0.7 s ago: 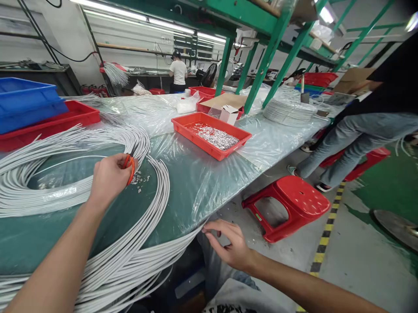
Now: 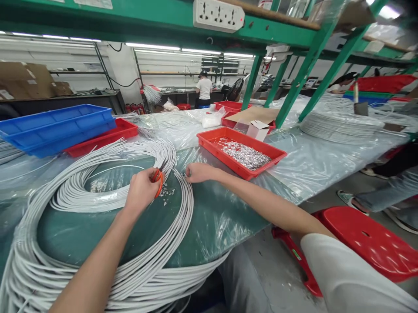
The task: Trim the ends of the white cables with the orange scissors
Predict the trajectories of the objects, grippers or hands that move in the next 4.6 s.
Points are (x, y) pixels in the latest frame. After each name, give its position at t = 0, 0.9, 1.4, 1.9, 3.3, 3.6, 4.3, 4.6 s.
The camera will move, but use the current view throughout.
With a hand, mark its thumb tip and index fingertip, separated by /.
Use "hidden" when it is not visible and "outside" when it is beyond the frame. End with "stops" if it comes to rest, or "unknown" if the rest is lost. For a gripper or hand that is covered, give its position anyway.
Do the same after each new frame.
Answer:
left hand: (162, 177)/(159, 183) (167, 175)/(156, 186) (167, 178)/(158, 187) (170, 175)/(164, 184) (171, 173)/(168, 182) (176, 173)/(173, 177) (180, 181)/(175, 185) (176, 175)/(169, 184)
right hand: (188, 181)/(186, 176) (191, 181)/(186, 176) (191, 183)/(187, 175) (184, 176)/(182, 172) (182, 170)/(181, 180) (181, 173)/(181, 183) (180, 179)/(182, 185) (182, 174)/(182, 180)

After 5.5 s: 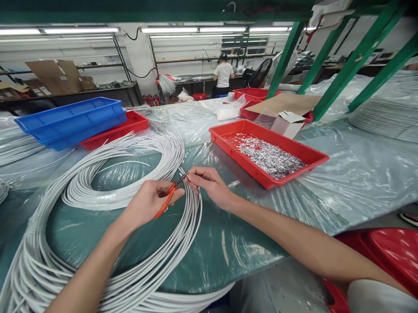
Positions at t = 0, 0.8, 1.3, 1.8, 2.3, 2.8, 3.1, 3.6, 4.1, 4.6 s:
orange scissors: (169, 195) (167, 198) (169, 197) (169, 198) (168, 198) (162, 185) stops
white cable: (201, 212) (202, 212) (203, 213) (203, 213) (203, 217) (203, 220) (203, 221) (202, 221) stops
left hand: (184, 192)/(170, 205) (183, 199)/(171, 211) (186, 196)/(176, 205) (185, 196)/(173, 209) (187, 194)/(179, 210) (182, 184)/(177, 185) (181, 187)/(175, 192) (180, 188)/(171, 200) (180, 183)/(168, 200) (180, 182)/(171, 197)
right hand: (187, 175)/(186, 183) (185, 179)/(190, 184) (186, 180)/(184, 187) (185, 180)/(188, 187) (191, 178)/(194, 188) (184, 183)/(185, 190) (182, 184)/(182, 192) (179, 190)/(183, 195) (180, 188)/(185, 192) (181, 186)/(187, 191)

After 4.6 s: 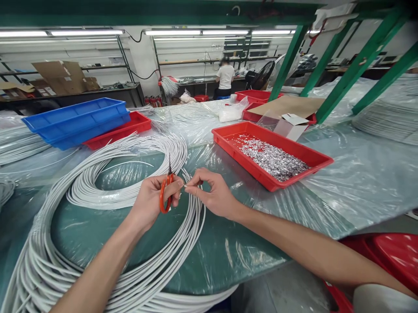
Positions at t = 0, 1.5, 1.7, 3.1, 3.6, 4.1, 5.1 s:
orange scissors: (168, 186) (163, 187) (163, 187) (167, 189) (166, 186) (171, 190) (173, 193)
white cable: (204, 221) (202, 211) (202, 211) hidden hidden hidden hidden
white cable: hidden hidden hidden (206, 220) (207, 216) (205, 213) (213, 231)
left hand: (185, 183)/(176, 197) (176, 182)/(173, 185) (175, 182)/(171, 185) (172, 186)/(167, 195) (169, 185)/(166, 192) (175, 187)/(169, 194) (188, 192)/(183, 197)
right hand: (186, 186)/(191, 192) (190, 177)/(191, 183) (189, 177)/(189, 184) outside (199, 188)/(209, 190) (197, 184)/(195, 184) (186, 188)/(186, 198)

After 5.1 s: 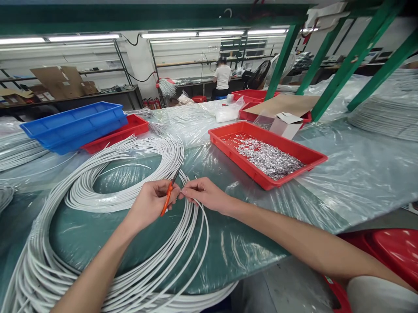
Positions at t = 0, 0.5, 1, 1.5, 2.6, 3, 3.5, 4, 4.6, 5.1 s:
orange scissors: (168, 195) (160, 187) (171, 196) (171, 198) (171, 202) (172, 201) (172, 203) (166, 194) (163, 192) (169, 192)
white cable: (208, 231) (207, 226) (203, 218) (206, 220) (206, 221) (207, 221) (209, 223) (208, 228) (206, 231) (207, 227)
left hand: (183, 193)/(179, 198) (176, 181)/(170, 192) (182, 197)/(170, 204) (182, 199)/(172, 208) (185, 201)/(176, 208) (187, 199)/(174, 209) (191, 197)/(176, 212) (184, 193)/(179, 195) (180, 194)/(170, 206) (182, 187)/(176, 194)
right hand: (181, 189)/(181, 200) (184, 185)/(186, 192) (188, 176)/(188, 186) (187, 179)/(189, 189) (185, 184)/(187, 190) (185, 184)/(190, 191) (191, 180)/(194, 189) (184, 191)/(185, 197) (180, 195)/(186, 199) (183, 185)/(186, 195)

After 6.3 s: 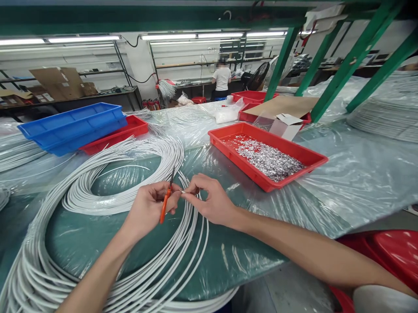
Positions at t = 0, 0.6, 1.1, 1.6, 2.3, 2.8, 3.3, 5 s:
white cable: (208, 233) (207, 235) (205, 234) (206, 234) (213, 243) (210, 240) (214, 243) hidden
left hand: (186, 195)/(181, 197) (183, 192)/(179, 195) (171, 188)/(161, 197) (174, 187)/(168, 192) (184, 197)/(179, 202) (183, 196)/(179, 198) (177, 205)/(175, 209) unknown
right hand: (185, 193)/(191, 199) (181, 190)/(182, 201) (183, 185)/(183, 195) (183, 184)/(186, 195) (180, 197)/(187, 207) (179, 192)/(185, 203) (179, 200)/(188, 209) (198, 205)/(209, 201)

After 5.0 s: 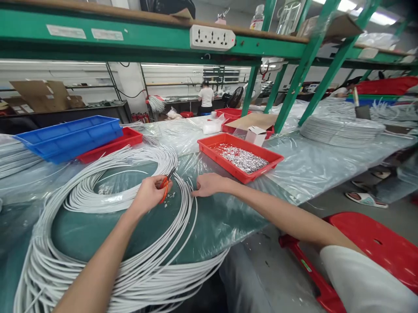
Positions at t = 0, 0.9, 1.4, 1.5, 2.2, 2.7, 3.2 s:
white cable: (197, 211) (198, 202) (198, 201) (198, 202) stops
right hand: (193, 196)/(202, 192) (187, 176)/(184, 185) (187, 177)/(184, 184) (187, 177)/(186, 185) (188, 178)/(185, 186) (189, 178)/(192, 185) (186, 183)/(189, 188)

